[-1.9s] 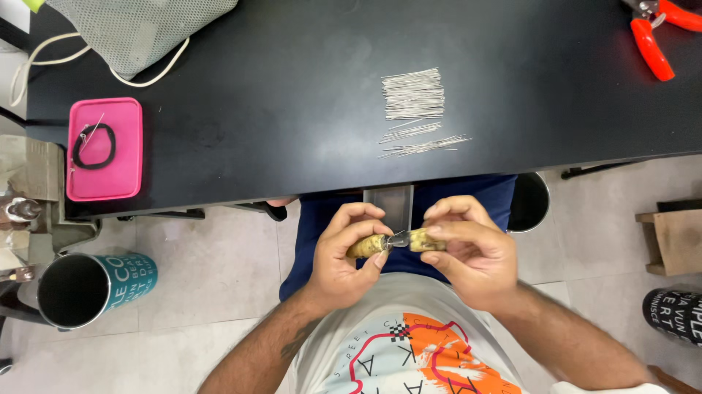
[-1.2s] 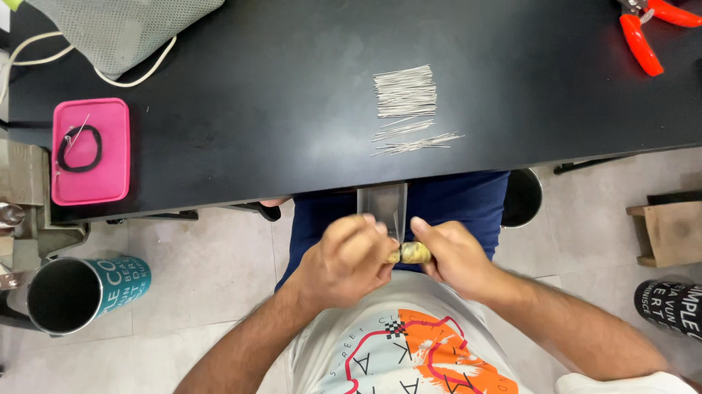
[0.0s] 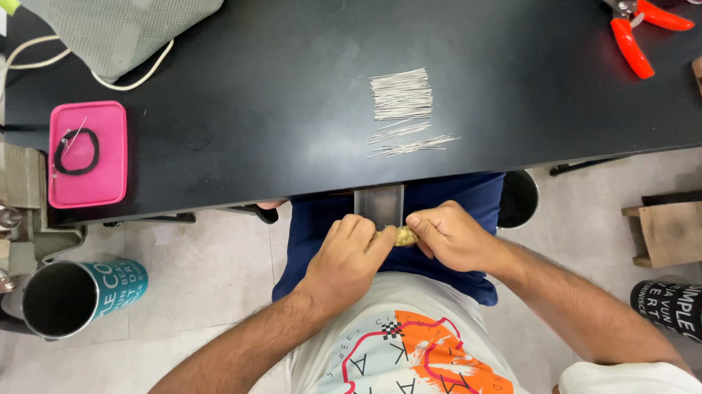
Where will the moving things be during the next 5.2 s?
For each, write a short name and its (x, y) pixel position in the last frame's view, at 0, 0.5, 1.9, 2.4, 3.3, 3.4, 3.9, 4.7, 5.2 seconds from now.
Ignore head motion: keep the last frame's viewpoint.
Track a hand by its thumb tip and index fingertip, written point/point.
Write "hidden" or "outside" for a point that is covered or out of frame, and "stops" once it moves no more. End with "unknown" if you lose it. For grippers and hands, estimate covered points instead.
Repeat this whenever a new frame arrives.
wooden-handled winding tool with metal pin: hidden hidden (371, 236) (364, 259) (368, 265) (364, 260) (361, 249) (374, 252) hidden
short yellowish wooden winding handle: (407, 235) (404, 231) (438, 144) hidden hidden hidden (434, 245) (413, 259) (402, 241)
thin metal wire: hidden hidden hidden hidden (409, 243) (398, 227) (388, 224) (401, 244) hidden
left hand: (377, 237)/(396, 222) (376, 235)/(391, 226) (380, 236)/(383, 219) (370, 261)/(377, 242) (375, 278)/(384, 255) (374, 269)/(381, 245) (381, 253)/(380, 232) (392, 262)/(394, 239) (379, 241)/(391, 229)
right hand: (409, 219)/(413, 254) (403, 221)/(423, 255) (421, 140)/(420, 143) (413, 205)/(416, 206) (412, 260)/(406, 260) (411, 258)/(403, 254) (419, 259)/(427, 245) (400, 262)/(429, 266) (395, 271)/(404, 235)

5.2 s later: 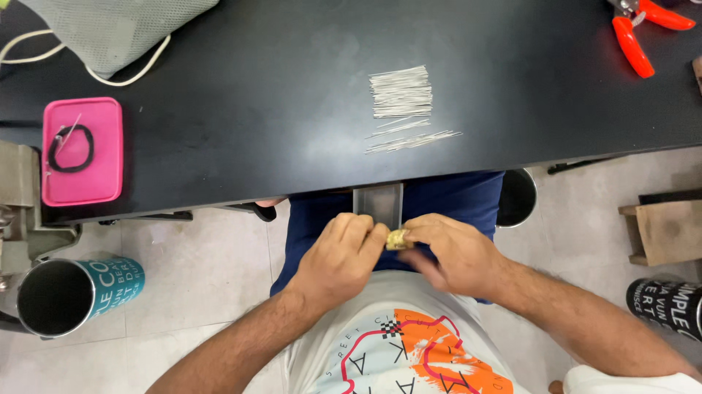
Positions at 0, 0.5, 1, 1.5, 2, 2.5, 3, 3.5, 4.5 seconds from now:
wooden-handled winding tool with metal pin: hidden hidden hidden hidden (375, 242) (369, 223) (370, 237) (362, 270) (360, 244)
short yellowish wooden winding handle: (400, 239) (398, 234) (397, 227) (397, 225) (408, 218) (446, 176) (443, 138) (437, 166) (422, 234)
thin metal wire: hidden hidden hidden hidden hidden hidden hidden (398, 266) (390, 233)
left hand: (377, 238)/(390, 227) (369, 230)/(380, 220) (369, 226)/(379, 215) (372, 224)/(380, 219) (389, 242)/(378, 215) (381, 220)/(378, 210) (382, 242)/(384, 217) (372, 281)/(385, 259) (376, 248)/(382, 231)
right hand: (393, 269)/(402, 233) (394, 253)/(399, 218) (397, 243)/(400, 217) (394, 236)/(397, 217) (404, 225)/(401, 209) (420, 181)/(420, 172) (424, 136)/(422, 135) (407, 247)/(404, 254) (411, 246)/(415, 233)

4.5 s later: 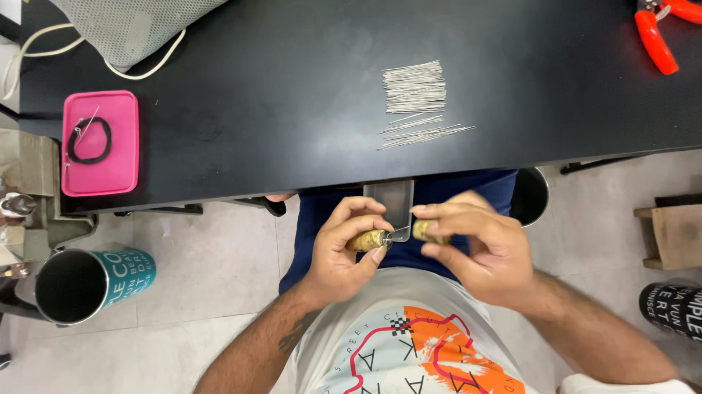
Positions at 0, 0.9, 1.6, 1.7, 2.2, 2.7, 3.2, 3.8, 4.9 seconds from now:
wooden-handled winding tool with metal pin: (369, 240) (399, 249) hidden hidden hidden hidden (388, 236) (382, 220) (369, 265)
short yellowish wooden winding handle: (431, 231) (421, 247) (412, 242) (408, 235) (408, 229) (405, 227) (414, 219) (462, 149) hidden
left hand: (385, 244)/(391, 227) (392, 260)/(395, 245) (387, 241)/(405, 230) (381, 235)/(393, 228) (382, 230)/(394, 222) (381, 226)/(391, 216) (397, 237)/(397, 206) (391, 222)/(387, 187) (379, 279)/(393, 254)
right hand: (420, 243)/(424, 230) (416, 216)/(442, 265) (413, 222)/(420, 260) (410, 226)/(402, 231) (402, 249)/(400, 211) (398, 255)/(401, 214) (406, 227)/(409, 215) (437, 152)/(435, 137) (418, 235)/(418, 239)

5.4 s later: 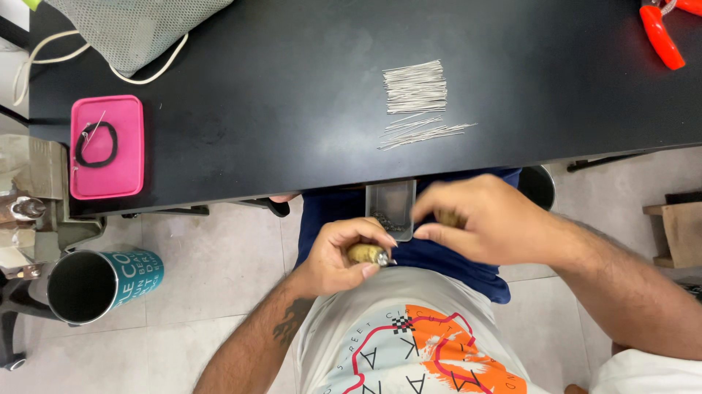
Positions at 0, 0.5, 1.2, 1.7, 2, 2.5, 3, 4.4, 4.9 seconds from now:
wooden-handled winding tool with metal pin: (367, 254) (364, 236) (384, 244) hidden hidden hidden hidden (382, 220) (372, 246)
short yellowish wooden winding handle: (448, 218) (425, 229) (419, 247) (412, 235) (415, 237) (414, 229) (413, 224) (455, 135) (465, 171)
thin metal wire: (398, 238) (392, 222) (398, 259) hidden hidden hidden hidden hidden hidden
left hand: (384, 272)/(395, 248) (381, 241)/(381, 223) (398, 251)/(397, 229) (383, 232)/(400, 224) (385, 237)/(412, 215) (383, 228)/(406, 208) (384, 224)/(401, 218) (388, 222)/(389, 206) (381, 242)/(386, 222)
right hand: (421, 234)/(418, 232) (419, 248)/(425, 227) (407, 268)/(420, 242) (400, 273)/(405, 212) (416, 214)/(434, 254) (416, 207)/(423, 249) (417, 205)/(427, 242) (437, 134)/(437, 132) (429, 168)/(430, 164)

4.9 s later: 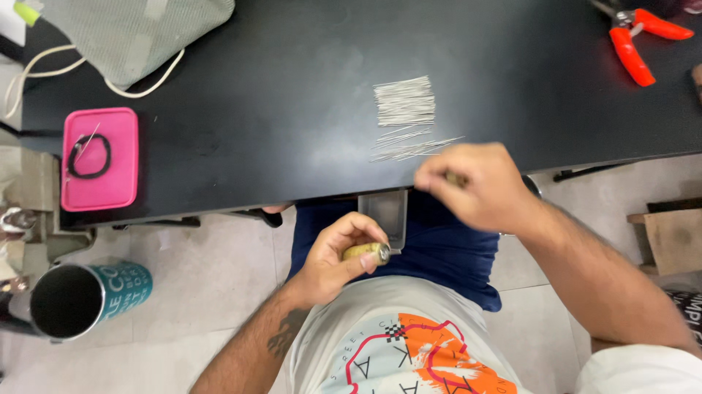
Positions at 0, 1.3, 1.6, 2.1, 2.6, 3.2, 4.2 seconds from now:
short yellowish wooden winding handle: (454, 178) (437, 232) (422, 250) (409, 264) (409, 252) (405, 241) (401, 235)
thin metal wire: hidden (390, 224) (400, 233) hidden hidden (390, 257) hidden
left hand: (374, 248)/(379, 229) (385, 262)/(385, 239) (388, 263)/(389, 242) (391, 269)/(397, 250) (385, 252)/(402, 245) (379, 240)/(391, 230) (377, 234)/(387, 227)
right hand: (419, 176)/(421, 172) (435, 239)/(411, 221) (422, 266)/(429, 247) (420, 275)/(410, 270) (412, 219)/(429, 275) (396, 269)/(400, 229) (399, 245)/(401, 225)

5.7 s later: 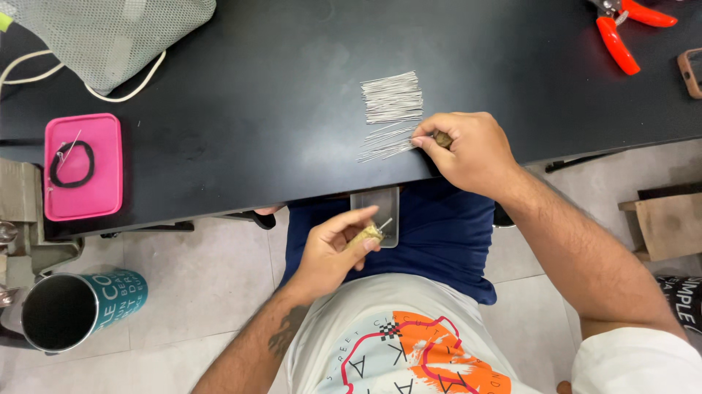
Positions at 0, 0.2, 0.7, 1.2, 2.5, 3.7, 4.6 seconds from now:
wooden-handled winding tool with metal pin: (365, 239) (356, 248) (360, 270) (350, 250) (385, 258) hidden hidden
short yellowish wooden winding handle: (441, 139) (448, 167) (440, 185) (431, 203) (410, 257) (397, 240) (398, 238)
thin metal wire: hidden hidden (388, 265) (380, 227) hidden (383, 254) hidden
left hand: (376, 242)/(378, 217) (362, 242)/(365, 221) (373, 283)/(384, 258) (368, 262)/(368, 239) (385, 270)/(381, 250) (369, 239)/(386, 229) (368, 237)/(390, 216)
right hand: (419, 139)/(415, 137) (416, 166)/(414, 164) (394, 249)/(398, 252) (430, 215)/(407, 207) (407, 219)/(426, 259) (392, 233)/(407, 250) (398, 219)/(406, 245)

